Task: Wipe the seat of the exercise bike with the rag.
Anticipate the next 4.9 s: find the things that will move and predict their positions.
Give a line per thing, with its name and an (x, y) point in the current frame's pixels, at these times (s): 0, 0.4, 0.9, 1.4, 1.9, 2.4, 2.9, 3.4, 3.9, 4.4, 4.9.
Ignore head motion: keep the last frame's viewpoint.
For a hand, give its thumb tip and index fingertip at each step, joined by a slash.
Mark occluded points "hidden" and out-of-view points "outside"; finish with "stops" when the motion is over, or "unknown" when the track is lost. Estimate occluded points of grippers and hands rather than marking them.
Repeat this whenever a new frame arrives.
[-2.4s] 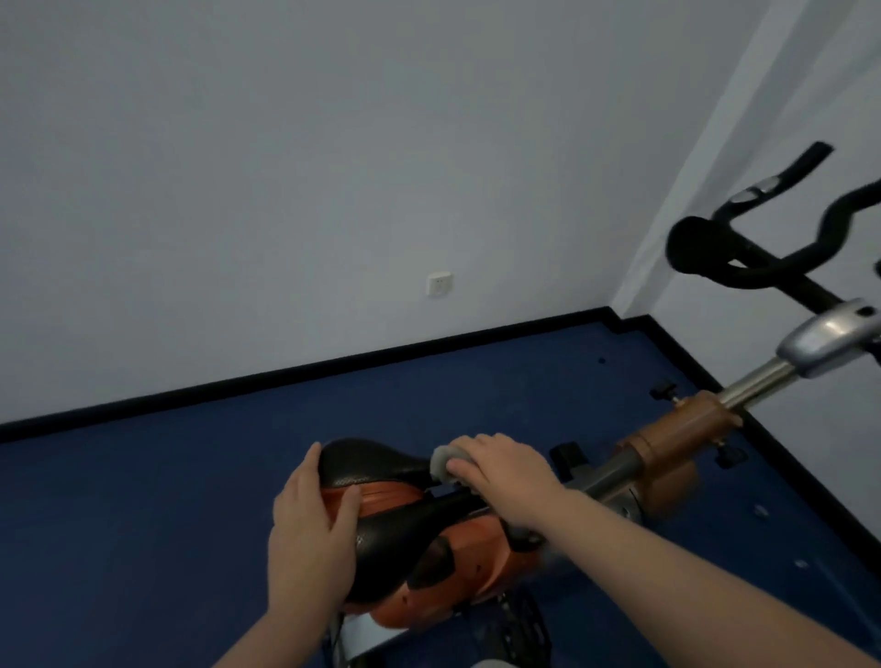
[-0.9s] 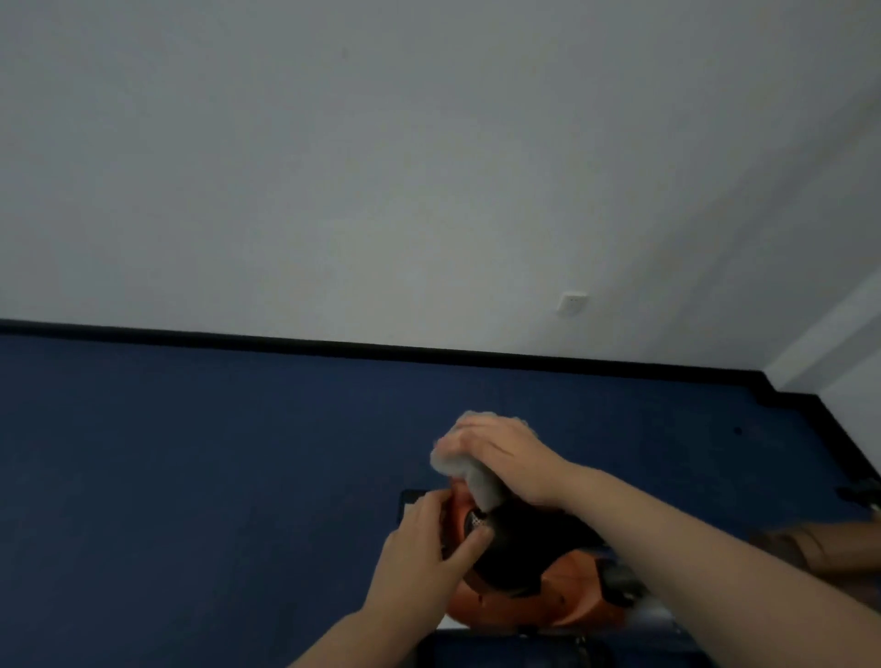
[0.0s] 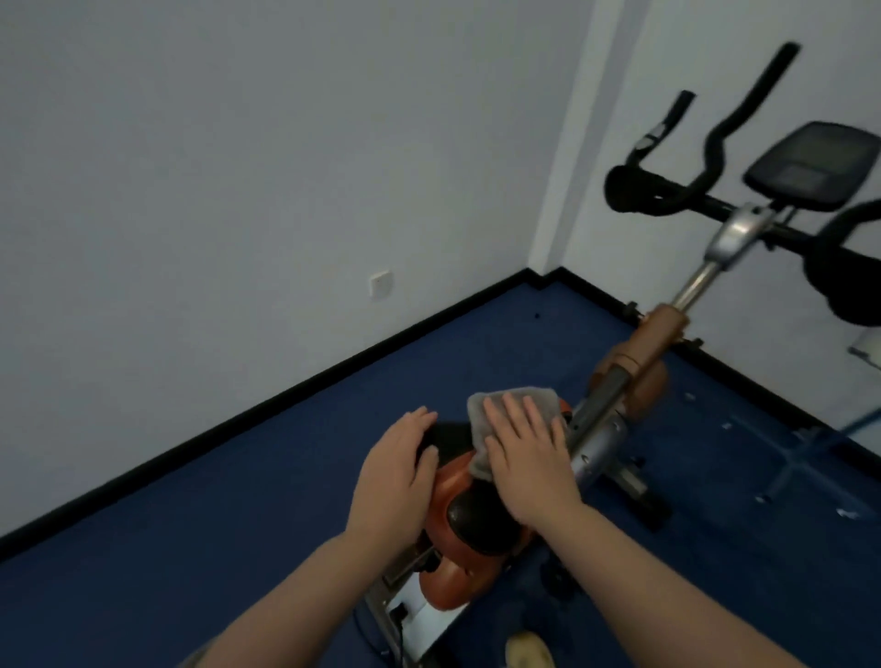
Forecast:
gray rag: (509, 420) (489, 494) (515, 467) (536, 440) (535, 437) (514, 453) (500, 472) (500, 477) (498, 468) (514, 444) (531, 439)
left hand: (431, 446)/(437, 411) (455, 443)/(457, 413) (473, 425)/(453, 418) (474, 421)/(462, 433) (470, 420)/(465, 434) (468, 422)/(463, 439) (469, 421)/(467, 436) (469, 419)/(467, 435) (456, 419)/(466, 420) (459, 422)/(466, 422) (461, 424)/(467, 420)
right hand: (492, 434)/(491, 391) (435, 520)/(461, 459) (500, 453)/(542, 461) (527, 429)/(564, 451) (527, 430)/(568, 441) (495, 451)/(551, 436) (483, 473)/(538, 453) (488, 477)/(541, 456) (479, 467)/(516, 431) (494, 448)/(541, 417) (506, 444)/(552, 453)

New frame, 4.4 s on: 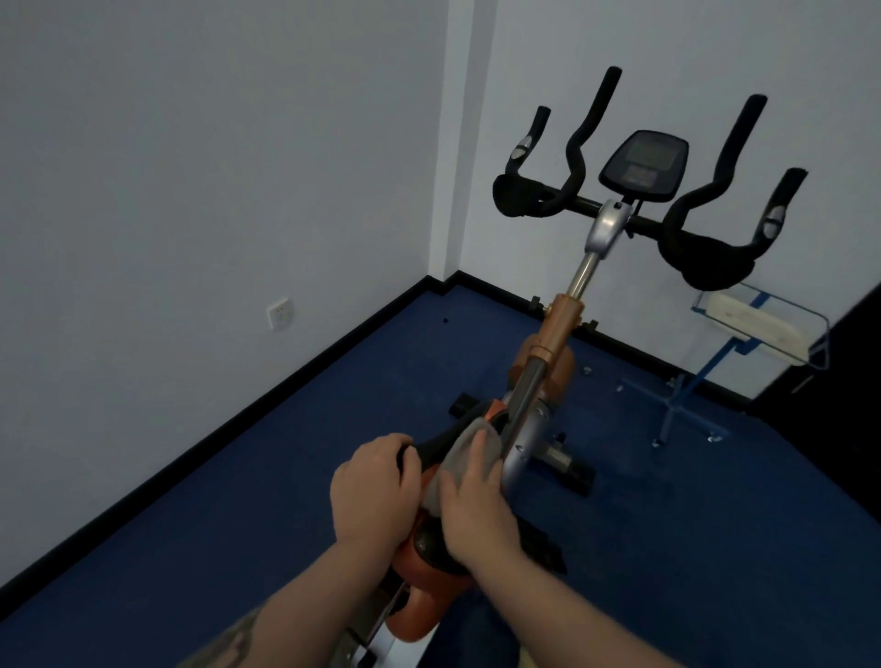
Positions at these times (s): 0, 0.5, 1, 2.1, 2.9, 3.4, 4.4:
gray rag: (464, 455) (476, 445) (476, 445) (449, 451) (376, 482) (366, 513) (385, 484)
left hand: (407, 447)/(413, 445) (409, 449)/(413, 443) (408, 451)/(415, 447) (379, 452)/(377, 443) (409, 523)/(359, 525) (425, 541)/(382, 545) (433, 540)/(389, 515)
right hand: (446, 464)/(484, 422) (454, 456)/(498, 453) (459, 453)/(501, 446) (448, 434)/(418, 436) (356, 459)/(338, 467) (335, 512)/(341, 534) (397, 496)/(350, 473)

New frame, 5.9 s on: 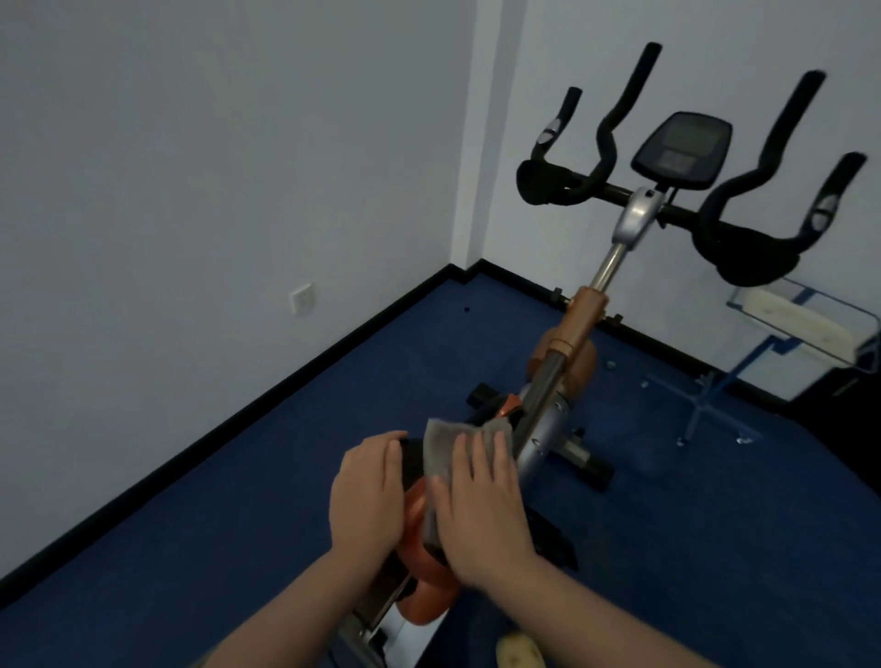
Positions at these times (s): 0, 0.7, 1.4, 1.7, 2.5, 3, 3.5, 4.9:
gray rag: (461, 455) (465, 478) (489, 462) (451, 476) (450, 482) (487, 402) (451, 453) (415, 459)
left hand: (394, 442)/(408, 433) (400, 431)/(412, 451) (398, 430)/(408, 452) (399, 430)/(410, 453) (396, 433)/(411, 449) (395, 433)/(405, 432) (392, 447)/(381, 444) (417, 508)/(356, 509)
right hand: (436, 465)/(467, 425) (439, 481)/(502, 447) (477, 452)/(504, 449) (409, 498)/(470, 443) (424, 490)/(467, 450) (485, 393)/(484, 385) (443, 424)/(441, 426) (402, 440)/(393, 434)

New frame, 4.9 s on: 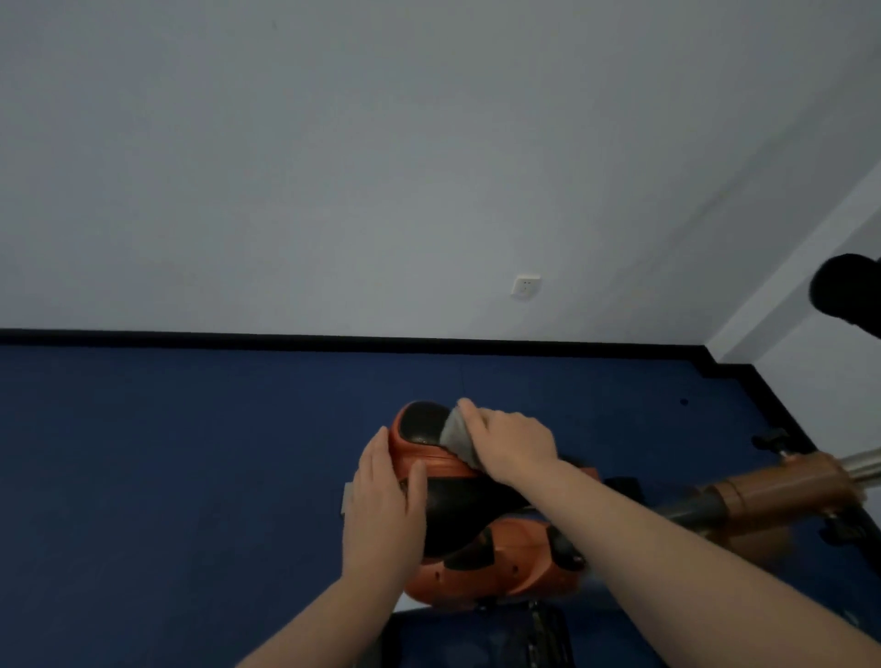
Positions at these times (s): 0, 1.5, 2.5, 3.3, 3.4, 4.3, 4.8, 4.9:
gray rag: (461, 437) (416, 417) (445, 458) (449, 473) (452, 475) (449, 475) (484, 465) (483, 468)
left hand: (417, 459)/(384, 421) (445, 511)/(402, 396) (473, 396)/(457, 434) stops
right hand: (459, 410)/(464, 407) (410, 438)/(405, 396) (393, 456)/(455, 433) (412, 462)/(474, 452) (420, 462)/(482, 455) (446, 455)/(495, 462) (479, 449)/(530, 458) (477, 449)/(528, 458)

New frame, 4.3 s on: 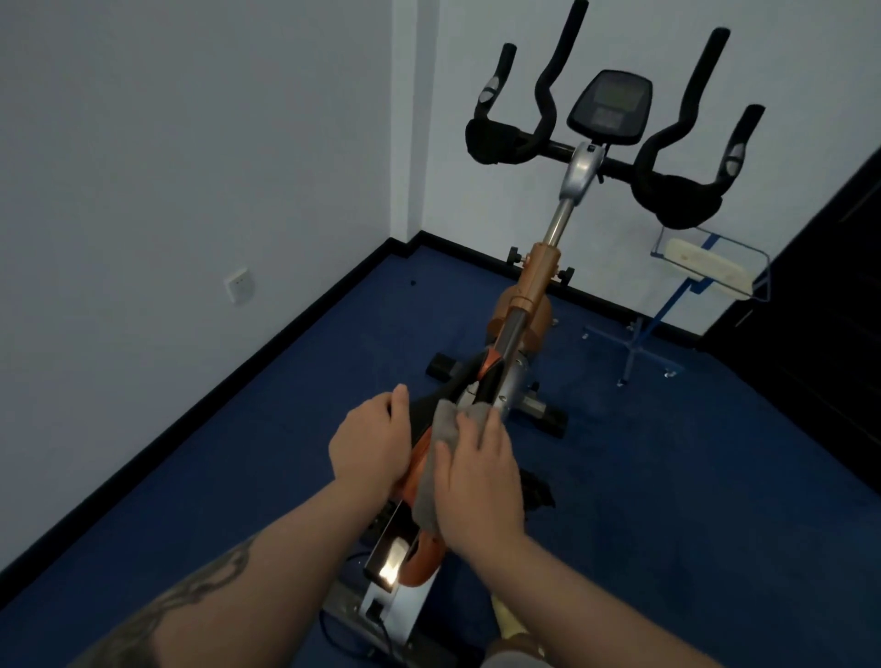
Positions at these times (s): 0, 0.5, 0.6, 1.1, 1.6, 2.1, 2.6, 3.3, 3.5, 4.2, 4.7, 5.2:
gray rag: (450, 448) (452, 418) (456, 419) (460, 433) (456, 444) (454, 439) (457, 421) (462, 452) (463, 421) (437, 417) (448, 414) (408, 433)
left hand: (397, 382)/(406, 422) (395, 382)/(406, 418) (395, 386)/(404, 420) (396, 388)/(403, 422) (401, 389)/(406, 408) (409, 400)/(410, 395) (409, 400)/(417, 387) (410, 402)/(417, 390) (409, 403)/(416, 389) (361, 409)/(377, 413) (382, 438)/(344, 438) (465, 453)/(359, 462)
right hand: (440, 436)/(460, 406) (443, 410)/(468, 381) (444, 411)/(469, 381) (454, 424)/(486, 387) (445, 438)/(470, 393) (446, 431)/(467, 389) (451, 409)/(472, 374) (451, 440)/(487, 397) (461, 404)/(498, 375) (422, 398)/(410, 399) (443, 397)/(417, 394) (388, 419)/(359, 420)

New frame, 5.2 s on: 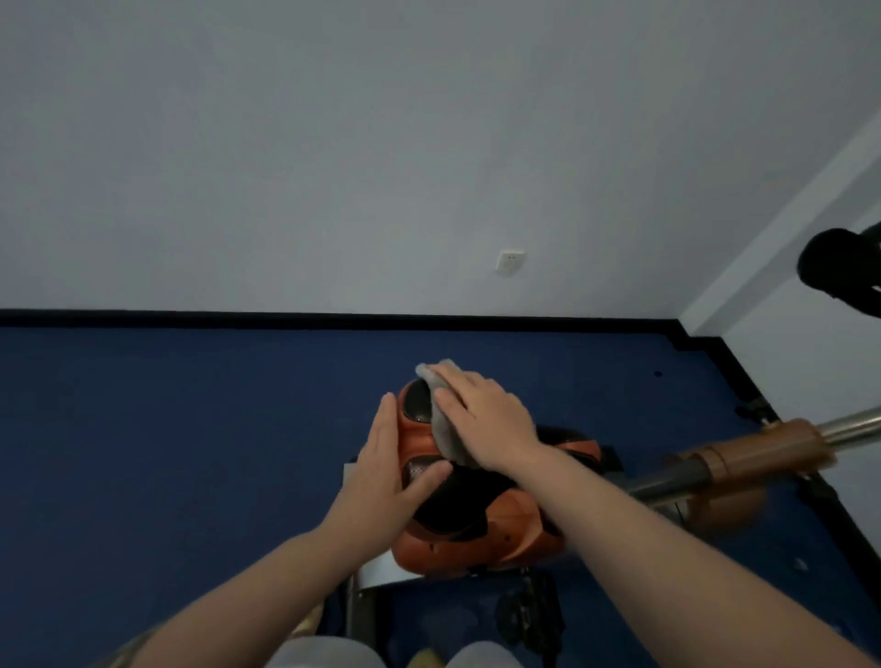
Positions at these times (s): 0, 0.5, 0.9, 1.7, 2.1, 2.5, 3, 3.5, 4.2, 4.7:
gray rag: (446, 413) (416, 412) (415, 406) (441, 397) (503, 425) (511, 445) (478, 444) (462, 450) (505, 470) (501, 467)
left hand: (451, 460)/(392, 387) (447, 482)/(417, 446) (447, 487)/(415, 432) (419, 446)/(404, 374) (448, 387)/(471, 390) (483, 390)/(482, 411) (483, 390)/(479, 411) stops
right hand: (440, 385)/(429, 370) (396, 401)/(379, 410) (414, 418)/(389, 396) (421, 412)/(432, 366) (470, 411)/(528, 403) (487, 423)/(543, 425) (455, 426)/(512, 426) (446, 434)/(512, 438) (514, 457)/(538, 477) (498, 449)/(535, 484)

